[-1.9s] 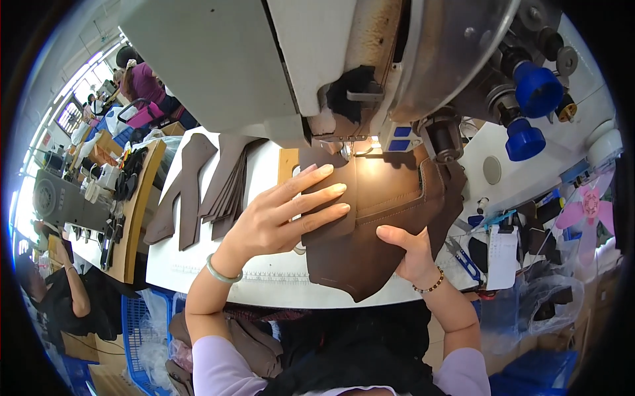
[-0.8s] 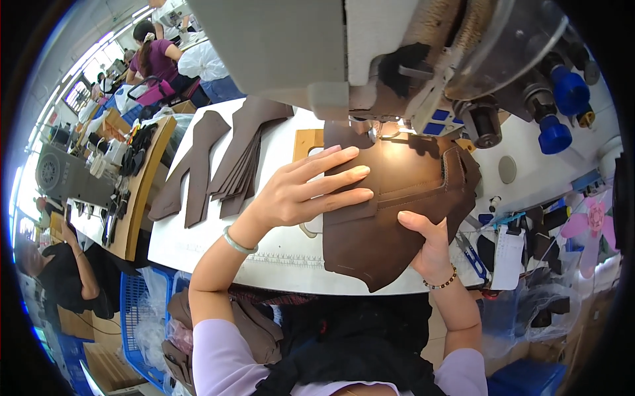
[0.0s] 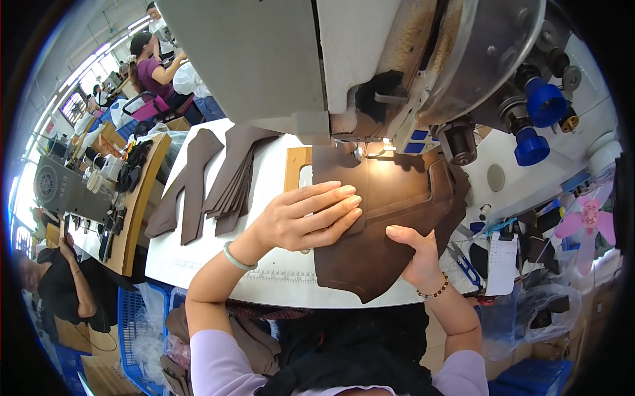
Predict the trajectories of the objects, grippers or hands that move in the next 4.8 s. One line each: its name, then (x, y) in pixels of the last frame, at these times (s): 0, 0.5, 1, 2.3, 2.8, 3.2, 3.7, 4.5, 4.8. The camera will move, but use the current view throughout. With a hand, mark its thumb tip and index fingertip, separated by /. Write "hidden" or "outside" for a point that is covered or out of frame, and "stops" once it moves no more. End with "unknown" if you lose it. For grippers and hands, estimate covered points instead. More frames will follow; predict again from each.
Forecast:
brown leather shoe upper: (375, 213) (377, 212) (375, 207) (367, 205) (367, 207) (367, 206) (369, 209) (370, 203) (368, 199)
left hand: (343, 216)/(353, 213) (342, 220)/(353, 216) (341, 210)/(353, 204) (342, 207)/(353, 189) (317, 198)/(347, 181) (341, 209)/(350, 197) unknown
right hand: (392, 232)/(387, 207) (397, 217)/(396, 199) (395, 209)/(393, 195) (391, 217)/(380, 200) (392, 217)/(380, 198) (392, 216)/(381, 198) (391, 221)/(381, 202) (387, 216)/(380, 191) (387, 212)/(382, 186)

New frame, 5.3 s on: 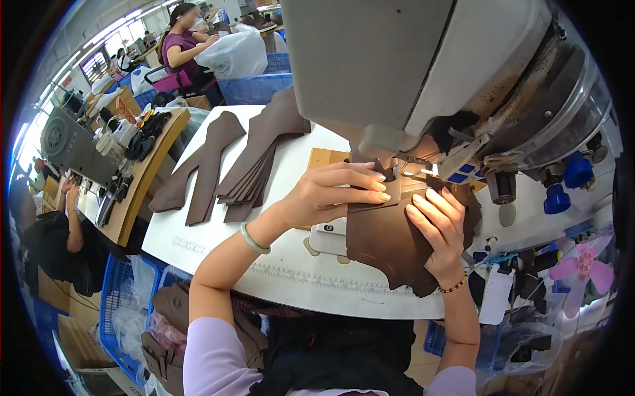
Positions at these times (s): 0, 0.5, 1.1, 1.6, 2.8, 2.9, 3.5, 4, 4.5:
left hand: (363, 207)/(383, 198) (365, 210)/(379, 200) (365, 215)/(381, 201) (360, 207)/(381, 200) (359, 212)/(386, 198) (359, 212)/(388, 197) (348, 209)/(387, 195) (347, 204)/(385, 194) (360, 205)/(386, 196)
right hand: (402, 233)/(409, 208) (467, 189)/(448, 190) (461, 177)/(459, 202) (431, 244)/(419, 215) (412, 231)/(406, 206) (413, 230)/(406, 206) (410, 230)/(407, 209) (401, 244)/(409, 212) (402, 244)/(411, 210)

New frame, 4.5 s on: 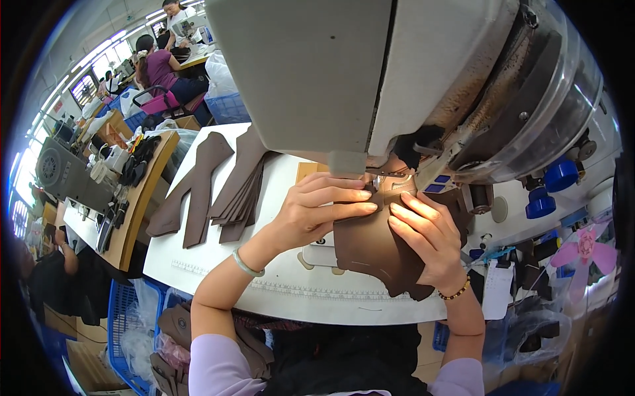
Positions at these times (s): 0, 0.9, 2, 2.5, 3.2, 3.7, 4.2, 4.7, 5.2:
left hand: (346, 218)/(371, 208) (333, 219)/(367, 211) (335, 215)/(367, 202) (340, 215)/(366, 200) (343, 212)/(367, 197) (339, 209)/(366, 194) (332, 210)/(364, 194) stops
right hand: (390, 253)/(396, 220) (398, 247)/(390, 224) (398, 242)/(390, 215) (397, 249)/(388, 223) (395, 247)/(386, 221) (396, 244)/(386, 219) (392, 243)/(385, 216) (386, 245)/(383, 216) (393, 240)/(382, 215)

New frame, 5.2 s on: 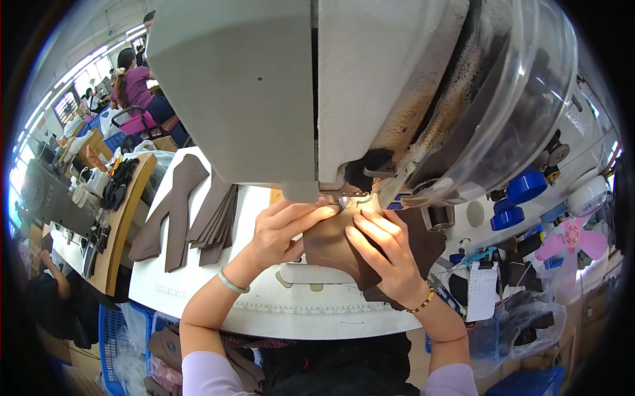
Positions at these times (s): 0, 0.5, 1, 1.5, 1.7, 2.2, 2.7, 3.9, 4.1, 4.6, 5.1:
brown leather shoe upper: (343, 230) (343, 230) (346, 226) (354, 228) (351, 228) (354, 227) (356, 224) (346, 231) (352, 230) stops
left hand: (305, 229)/(333, 206) (306, 228)/(331, 206) (310, 226)/(320, 198) (307, 233)/(324, 206) (309, 230)/(324, 206) (312, 231)/(333, 214) (314, 233)/(341, 214) (312, 227)/(324, 211) (317, 227)/(330, 210) stops
right hand: (365, 254)/(352, 231) (367, 250)/(353, 229) (371, 260)/(356, 233) (608, 218)/(609, 211) (605, 183)/(602, 175) (604, 171)/(599, 164) (607, 169)/(602, 162) (606, 188)/(601, 182) (602, 191)/(597, 185) (608, 184)/(602, 178) (601, 182)/(594, 176)

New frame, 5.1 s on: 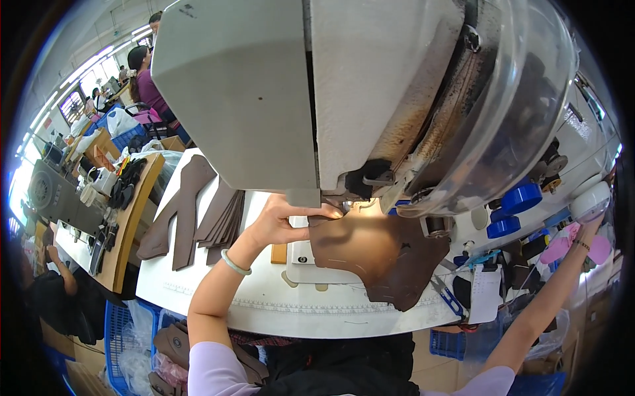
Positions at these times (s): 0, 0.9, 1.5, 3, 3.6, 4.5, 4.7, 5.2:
brown leather shoe upper: (354, 234) (353, 231) (352, 228) (342, 219) (336, 220) stops
left hand: (321, 232)/(332, 213) (315, 231)/(329, 211) (314, 235)/(335, 221) (333, 236)/(349, 220) (324, 238)/(340, 221) (317, 241)/(338, 229) stops
right hand: (610, 184)/(603, 178) (615, 197)/(608, 190) (612, 180)/(605, 172) (607, 188)/(601, 180) (432, 198)/(417, 230) (377, 260)/(369, 249) (370, 251)/(367, 245) (373, 250)/(368, 244)

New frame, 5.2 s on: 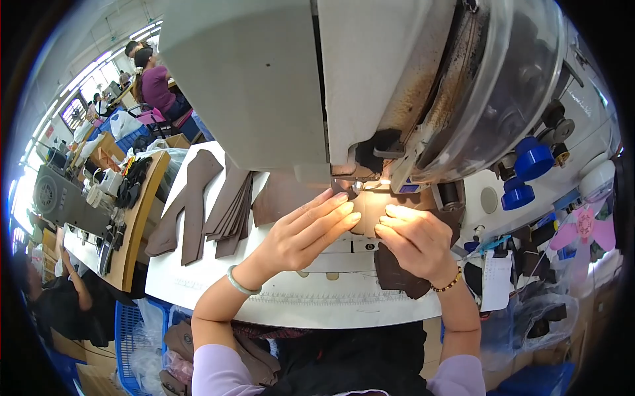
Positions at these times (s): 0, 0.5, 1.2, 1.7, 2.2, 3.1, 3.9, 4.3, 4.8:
left hand: (334, 227)/(351, 210) (335, 229)/(352, 213) (331, 229)/(351, 212) (301, 212)/(326, 202) (339, 229)/(355, 213) (334, 231)/(353, 215) (336, 224)/(353, 207) (334, 221)/(350, 207) (333, 220)/(348, 203)
right hand: (388, 234)/(383, 227) (391, 235)/(386, 230) (388, 233)/(387, 228) (392, 227)/(385, 222) (392, 230)/(386, 224) (392, 230)/(381, 223) (388, 222)/(383, 215) (389, 221)/(387, 214) (392, 221)/(391, 218)

